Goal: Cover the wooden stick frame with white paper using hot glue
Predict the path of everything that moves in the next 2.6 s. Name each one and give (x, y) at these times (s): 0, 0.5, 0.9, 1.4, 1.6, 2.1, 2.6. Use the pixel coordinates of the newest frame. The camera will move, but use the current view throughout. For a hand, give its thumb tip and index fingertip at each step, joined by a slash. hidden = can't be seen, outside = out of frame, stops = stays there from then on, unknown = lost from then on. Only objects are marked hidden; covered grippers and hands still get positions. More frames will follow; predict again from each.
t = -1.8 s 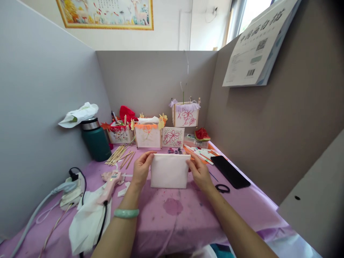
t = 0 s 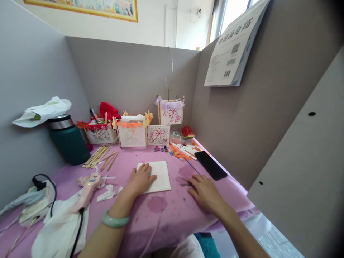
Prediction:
black-handled scissors: (192, 185) (196, 177) stops
right hand: (189, 185)/(186, 181) (197, 175)/(193, 176) (202, 163)/(208, 159) (204, 161)/(208, 158) (205, 162)/(209, 158) (203, 162)/(208, 158) (219, 171)/(212, 168)

